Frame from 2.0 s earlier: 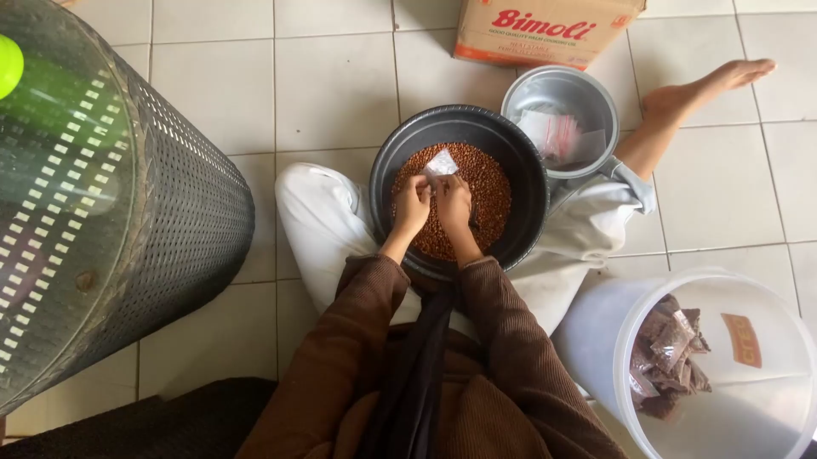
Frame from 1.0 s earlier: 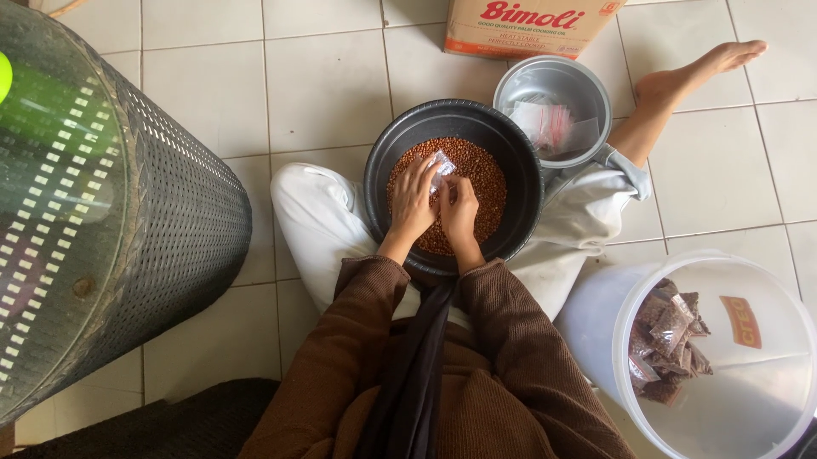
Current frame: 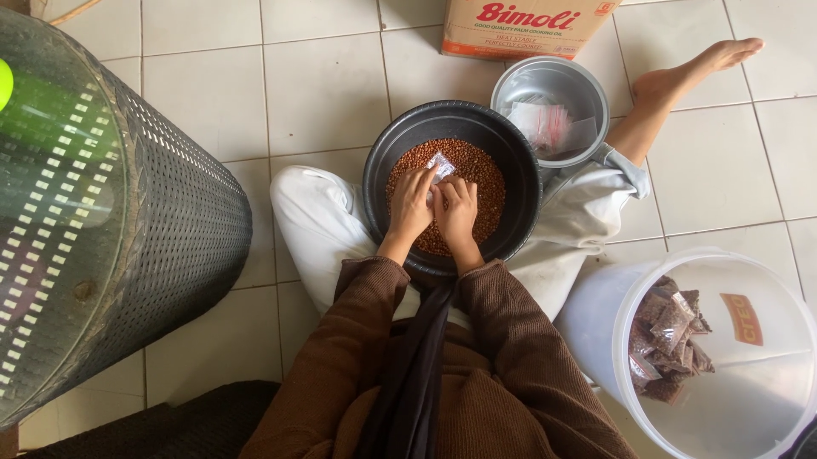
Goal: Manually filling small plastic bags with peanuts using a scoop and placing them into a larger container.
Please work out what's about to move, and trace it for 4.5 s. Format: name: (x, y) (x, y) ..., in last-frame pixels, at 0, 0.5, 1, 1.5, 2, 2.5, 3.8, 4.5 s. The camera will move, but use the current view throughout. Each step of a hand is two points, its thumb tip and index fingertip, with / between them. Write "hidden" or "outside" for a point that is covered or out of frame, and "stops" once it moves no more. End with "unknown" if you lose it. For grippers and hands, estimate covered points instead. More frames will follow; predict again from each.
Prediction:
small clear plastic bag: (433, 186) (433, 188) (421, 182) (415, 199) (406, 192) (413, 196) stops
small black spoon: hidden hidden hidden hidden (461, 233) (470, 237) (498, 185) (447, 245)
left hand: (433, 190)/(438, 164) (444, 196)/(435, 166) (437, 181)/(433, 166) (405, 184)/(419, 165) (392, 175)/(413, 163) (404, 181)/(417, 166) stops
right hand: (434, 186)/(436, 190) (442, 182)/(441, 187) (462, 196)/(473, 188) (508, 158)/(500, 152) (456, 248)/(457, 244) (496, 219)/(493, 217) (507, 189)/(514, 193) (460, 251)/(469, 251)

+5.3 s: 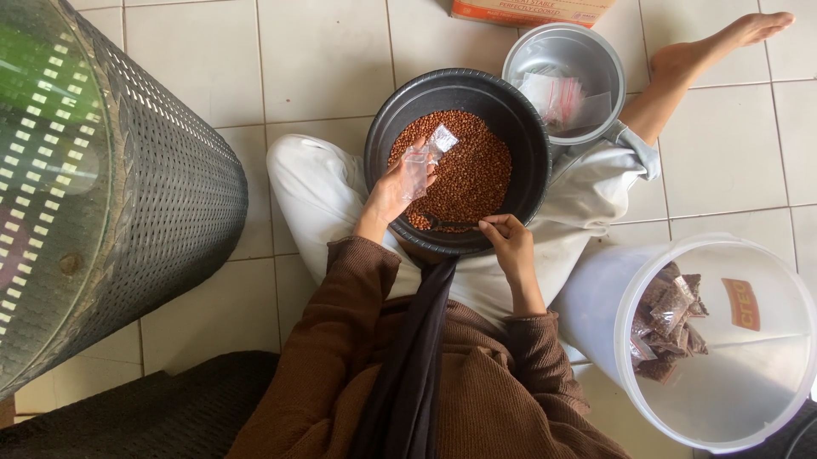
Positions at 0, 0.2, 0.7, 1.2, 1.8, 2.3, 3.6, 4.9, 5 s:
small black spoon: (454, 226) (462, 216) (475, 158) (464, 149) (474, 185) (457, 214) (459, 157) (494, 170) (484, 179)
left hand: (402, 158)/(423, 139) (401, 156)/(421, 138) (412, 163)/(436, 155) (411, 167)/(438, 155) (402, 162)/(432, 147) (404, 162)/(434, 147) (415, 167)/(442, 168) (411, 166)/(441, 152) (412, 166)/(441, 153)
right hand: (479, 223)/(485, 218) (494, 218)/(498, 211) (522, 160)/(531, 154) (508, 152)/(518, 151) (501, 194)/(499, 188) (484, 213)/(478, 214) (502, 156)/(495, 161) (520, 181)/(514, 176) (513, 186)/(505, 183)

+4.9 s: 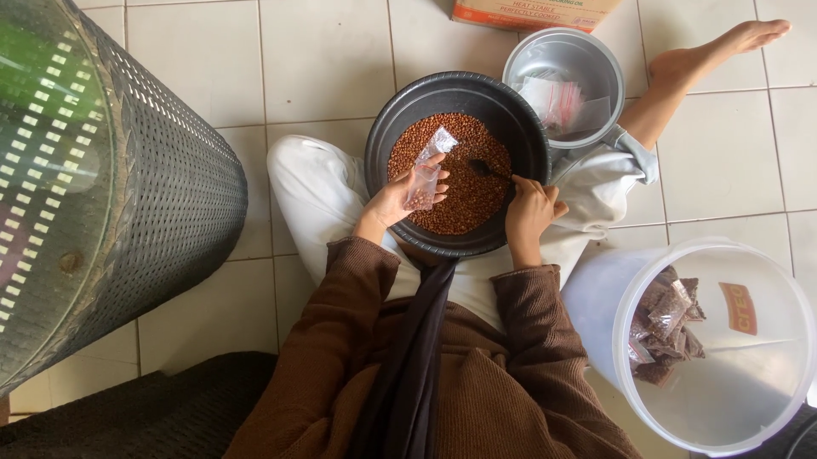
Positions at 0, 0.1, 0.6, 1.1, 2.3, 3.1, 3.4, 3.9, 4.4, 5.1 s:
small black spoon: (495, 173) (485, 182) (467, 209) (490, 178) (457, 160) (494, 164) (472, 196) (465, 215) (484, 185) (452, 150)
right hand: (521, 184)/(515, 179) (514, 189)/(506, 186) (496, 206)/(484, 206) (529, 186)/(516, 180) (503, 162)/(489, 160) (524, 175)/(516, 169) (501, 195)/(488, 195) (492, 206)/(484, 207) (520, 178)/(514, 175) (493, 136)/(479, 140)

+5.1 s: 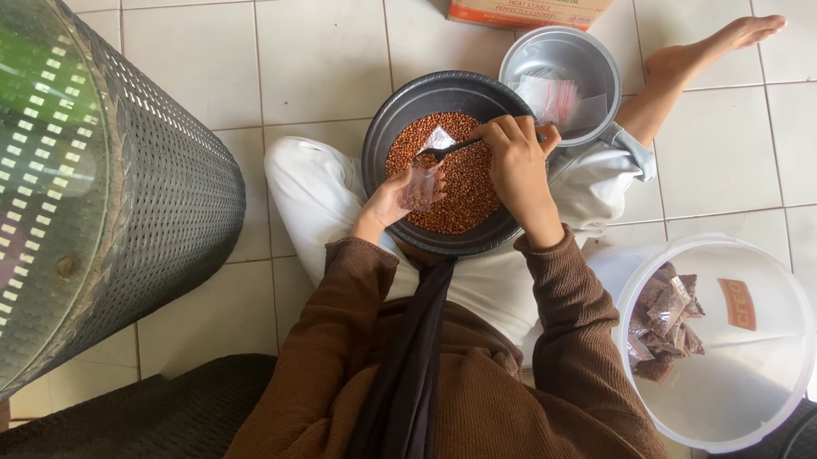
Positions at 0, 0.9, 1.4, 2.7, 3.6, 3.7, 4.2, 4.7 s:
small black spoon: (451, 149) (512, 146) (471, 190) (474, 154) (499, 155) (494, 158) (481, 170) (446, 217)
left hand: (413, 165)/(438, 169) (403, 158)/(429, 149) (403, 158)/(430, 150) (422, 172)/(443, 169) (408, 163)/(434, 152) stops
right hand: (491, 135)/(477, 139) (536, 159)/(527, 148) (500, 187)/(494, 184) (517, 149)/(507, 147) (519, 165)/(516, 160) (516, 166)/(513, 164) (501, 193)/(502, 189) (465, 226)/(464, 220)

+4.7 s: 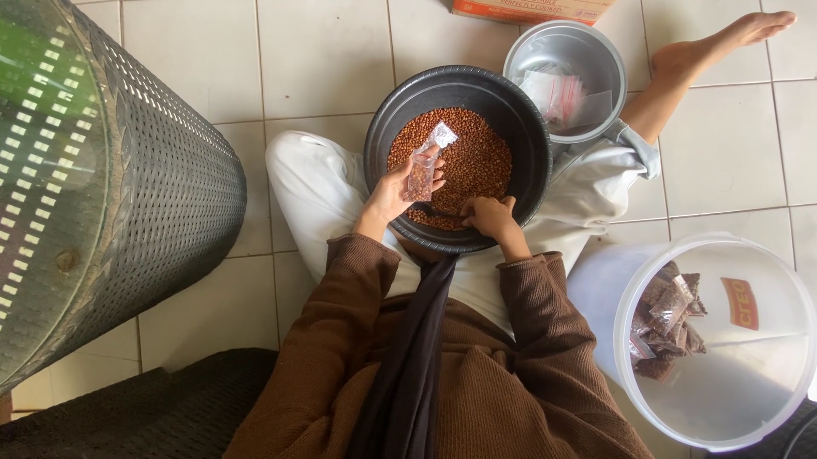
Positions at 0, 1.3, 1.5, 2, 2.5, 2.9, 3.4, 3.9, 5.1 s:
small black spoon: (447, 213) (464, 207) (477, 181) (458, 155) (476, 148) (460, 180) (446, 213) (474, 185) (462, 151)
left hand: (411, 158)/(437, 147) (404, 152)/(428, 141) (407, 153)/(432, 145) (416, 162)/(439, 158) (391, 158)/(419, 144) (395, 162)/(425, 145) (399, 161)/(429, 146) (399, 157)/(427, 143) (413, 164)/(438, 163)
right hand: (465, 222)/(465, 216) (491, 214)/(494, 209) (507, 191)/(508, 186) (495, 164)/(498, 158) (502, 162)/(509, 160) (474, 205)/(479, 196) (465, 216)/(468, 213) (508, 178)/(505, 182) (501, 142)/(502, 147)

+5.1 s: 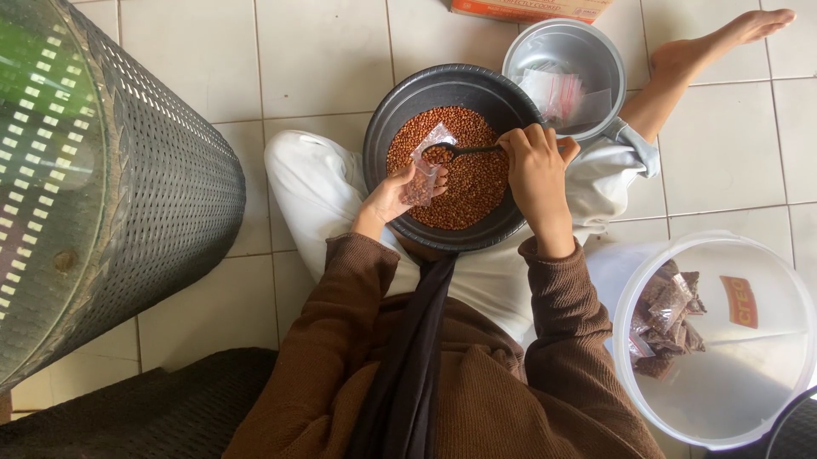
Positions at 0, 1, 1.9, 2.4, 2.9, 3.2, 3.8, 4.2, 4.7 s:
small clear plastic bag: (421, 182) (426, 185) (427, 185) (428, 182) (427, 187) (429, 193) (439, 201) (436, 201) (431, 196)
small black spoon: (465, 150) (487, 157) (462, 168) (463, 167) (483, 149) (445, 160) (442, 173) stops
left hand: (415, 163)/(439, 162) (423, 171)/(446, 159) (441, 168)/(445, 172) (441, 167)/(442, 163) (416, 162)/(443, 148) (432, 172)/(445, 136) (443, 186)/(453, 165) (438, 182)/(447, 163) (430, 174)/(444, 148)
right hand: (503, 141)/(505, 147) (511, 145)/(518, 153) (475, 160)/(478, 166) (476, 158)/(478, 162) (537, 135)/(531, 138) (449, 153)/(458, 148) (435, 159)/(443, 154) (443, 162)/(449, 162) (444, 173)/(449, 172)

